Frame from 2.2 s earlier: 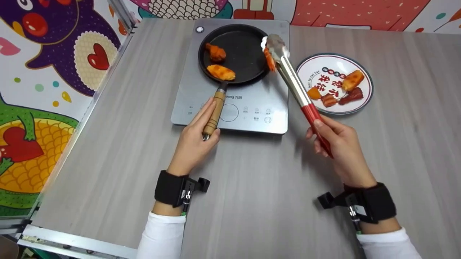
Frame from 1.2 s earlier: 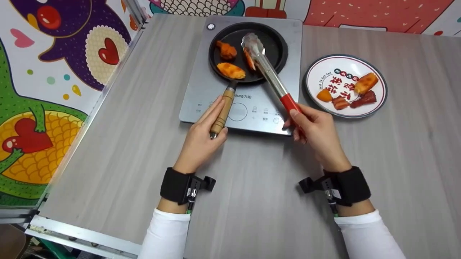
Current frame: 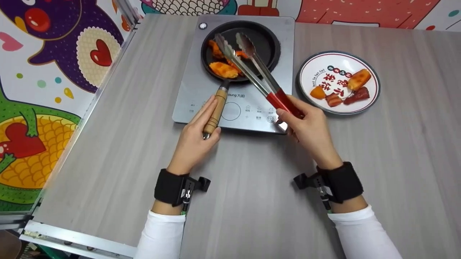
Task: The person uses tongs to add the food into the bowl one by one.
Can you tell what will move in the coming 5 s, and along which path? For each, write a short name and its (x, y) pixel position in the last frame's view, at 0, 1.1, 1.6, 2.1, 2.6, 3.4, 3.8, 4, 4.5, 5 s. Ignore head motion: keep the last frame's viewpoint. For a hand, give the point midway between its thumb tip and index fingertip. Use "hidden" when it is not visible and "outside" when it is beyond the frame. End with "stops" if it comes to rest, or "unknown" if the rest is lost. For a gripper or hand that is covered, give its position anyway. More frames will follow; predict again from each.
metal tongs with red handles: (262, 81) (294, 69) (311, 68) (338, 78) (359, 93) (381, 106) (380, 108) (379, 109) (374, 109) (370, 109)
right hand: (279, 106) (311, 97) (330, 96) (357, 113) (377, 128) (400, 136) (399, 138) (399, 138) (391, 137) (387, 137)

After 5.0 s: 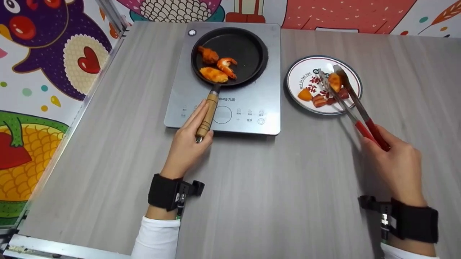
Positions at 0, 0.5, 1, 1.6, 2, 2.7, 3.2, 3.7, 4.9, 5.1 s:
metal tongs with red handles: (354, 109) (354, 108) (357, 109) (357, 108) (356, 103) (329, 84) (312, 80) (284, 75) (243, 68) (242, 67)
orange glazed chicken wing: (334, 82) (334, 78) (336, 77) (340, 74) (339, 68) (308, 50) (289, 46) (259, 42) (223, 42) (222, 42)
right hand: (370, 135) (369, 134) (370, 135) (370, 133) (369, 129) (344, 113) (327, 108) (298, 99) (257, 88) (256, 88)

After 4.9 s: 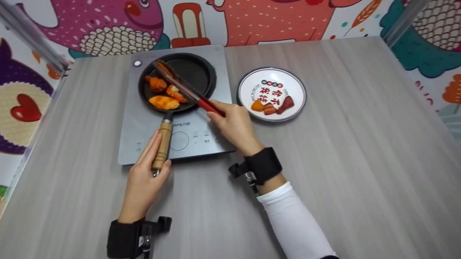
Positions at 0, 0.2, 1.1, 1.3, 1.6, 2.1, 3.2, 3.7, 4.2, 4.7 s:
metal tongs with red handles: (190, 92) (189, 91) (188, 93) (189, 92) (192, 90) (191, 91) (199, 93) (218, 97) (252, 105) (273, 111)
right hand: (208, 109) (208, 109) (207, 110) (208, 109) (210, 108) (210, 109) (221, 112) (243, 120) (273, 131) (295, 135)

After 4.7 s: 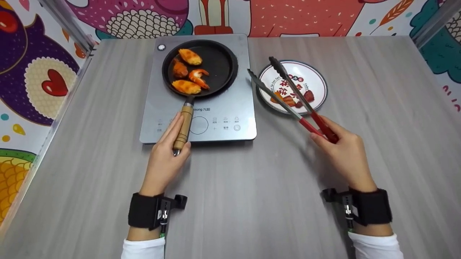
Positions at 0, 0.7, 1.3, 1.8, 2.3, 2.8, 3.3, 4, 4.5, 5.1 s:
metal tongs with red handles: (294, 103) (302, 111) (303, 115) (303, 116) (304, 118) (303, 117) (305, 113) (303, 109) (297, 108) (287, 103)
small yellow-orange food chunk: (277, 97) (277, 97) (277, 97) (277, 97) (281, 95) (280, 94) (284, 87) (284, 82) (278, 79) (268, 72)
right hand: (315, 129) (324, 136) (324, 140) (323, 141) (323, 142) (322, 140) (325, 138) (321, 135) (314, 134) (303, 131)

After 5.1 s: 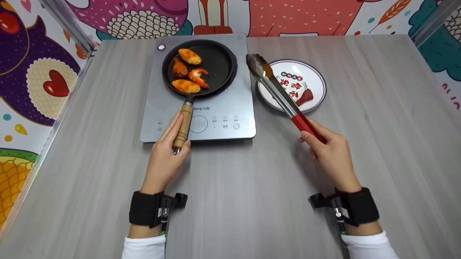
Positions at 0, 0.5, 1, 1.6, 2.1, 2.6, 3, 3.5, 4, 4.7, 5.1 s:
metal tongs with red handles: (286, 101) (269, 90) (255, 78) (240, 69) (236, 67) (229, 67) (224, 64) (223, 64) (222, 66) (225, 65) (230, 68)
small yellow-orange food chunk: (267, 70) (248, 59) (236, 48) (219, 43) (218, 45) (211, 46) (206, 46) (203, 46) (202, 48) (199, 53) (199, 53)
right hand: (302, 129) (287, 116) (272, 104) (254, 92) (250, 88) (244, 87) (237, 84) (237, 84) (238, 86) (241, 85) (252, 93)

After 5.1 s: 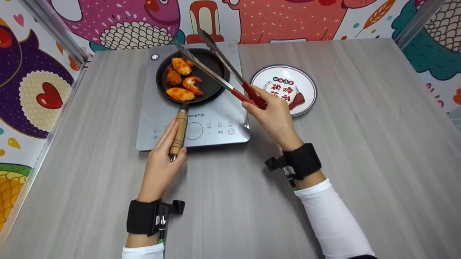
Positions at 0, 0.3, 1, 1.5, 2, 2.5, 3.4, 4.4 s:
metal tongs with red handles: (223, 75) (231, 82) (258, 101) (276, 110) (296, 114) (323, 118) (331, 123) (330, 123)
right hand: (246, 98) (252, 105) (279, 125) (296, 133) (317, 138) (342, 141) (347, 145) (346, 146)

